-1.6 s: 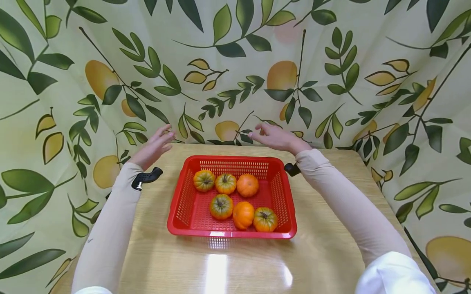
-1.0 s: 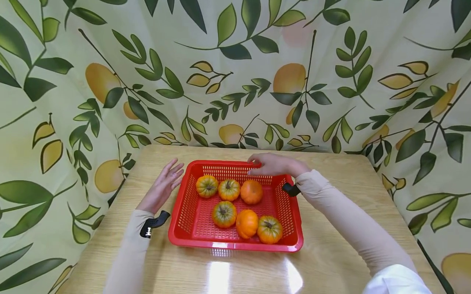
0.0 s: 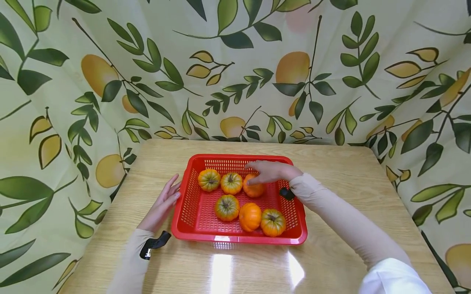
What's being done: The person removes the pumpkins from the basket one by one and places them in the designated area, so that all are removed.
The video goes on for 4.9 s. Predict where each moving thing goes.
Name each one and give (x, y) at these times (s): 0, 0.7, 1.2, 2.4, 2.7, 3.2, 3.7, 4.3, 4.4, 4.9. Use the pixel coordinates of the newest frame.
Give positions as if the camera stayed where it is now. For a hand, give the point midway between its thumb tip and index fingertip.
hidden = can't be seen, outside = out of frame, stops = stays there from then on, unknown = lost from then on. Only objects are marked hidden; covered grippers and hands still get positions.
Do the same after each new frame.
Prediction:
small orange pumpkin: (254, 186) (254, 186) (257, 188) (261, 180) (267, 172) (276, 168) (280, 163) (288, 158) (289, 157) (294, 154)
left hand: (180, 185) (186, 178) (185, 184) (182, 188) (184, 193) stops
right hand: (247, 177) (248, 184) (251, 189) (255, 185) (261, 176) (270, 171) (276, 163) (284, 153) (286, 152) (291, 154)

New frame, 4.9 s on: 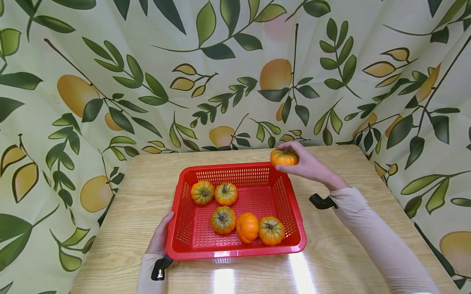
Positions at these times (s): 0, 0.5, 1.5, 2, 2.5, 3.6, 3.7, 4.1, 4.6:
small orange pumpkin: (284, 158) (291, 157) (298, 158) (301, 160) (302, 165) (300, 173) (300, 174) (299, 176) (298, 178)
right hand: (281, 159) (288, 156) (297, 156) (301, 159) (302, 163) (300, 172) (300, 173) (299, 175) (298, 177)

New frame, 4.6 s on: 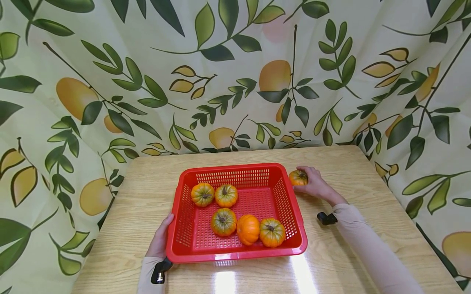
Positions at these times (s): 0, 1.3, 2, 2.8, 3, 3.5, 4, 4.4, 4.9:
right hand: (299, 178) (301, 170) (292, 161) (270, 181) (264, 187) (247, 200) (242, 212) (242, 220) (242, 228)

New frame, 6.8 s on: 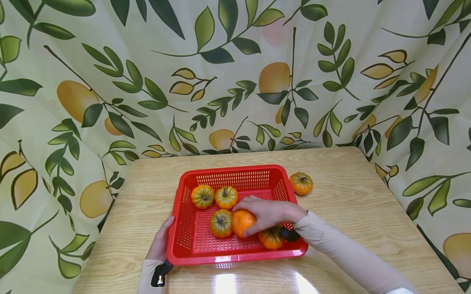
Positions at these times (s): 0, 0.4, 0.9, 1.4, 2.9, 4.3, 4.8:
small orange pumpkin: (244, 223) (245, 217) (246, 212) (249, 204) (261, 185) (282, 172) (287, 170)
right hand: (240, 227) (241, 221) (241, 214) (246, 206) (258, 186) (282, 178) (288, 174)

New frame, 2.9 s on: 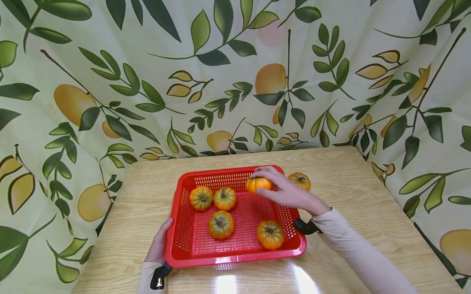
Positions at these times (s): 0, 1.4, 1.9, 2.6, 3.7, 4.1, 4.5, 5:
small orange pumpkin: (258, 185) (279, 172) (284, 169) (295, 168) (315, 164) (319, 165) (324, 165) (327, 165)
right hand: (255, 187) (279, 179) (285, 174) (294, 168) (313, 163) (318, 163) (323, 162) (327, 163)

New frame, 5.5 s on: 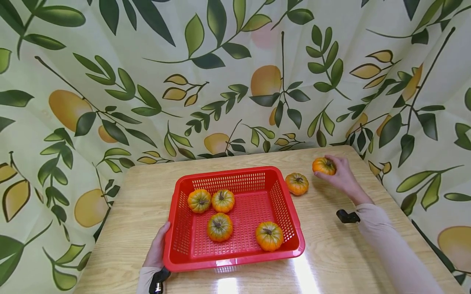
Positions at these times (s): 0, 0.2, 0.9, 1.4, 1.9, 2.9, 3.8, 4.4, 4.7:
small orange pumpkin: (324, 167) (323, 168) (323, 173) (322, 175) (321, 177) stops
right hand: (325, 165) (325, 166) (325, 171) (324, 174) (324, 176) (323, 177) (315, 169) (292, 178) (279, 188)

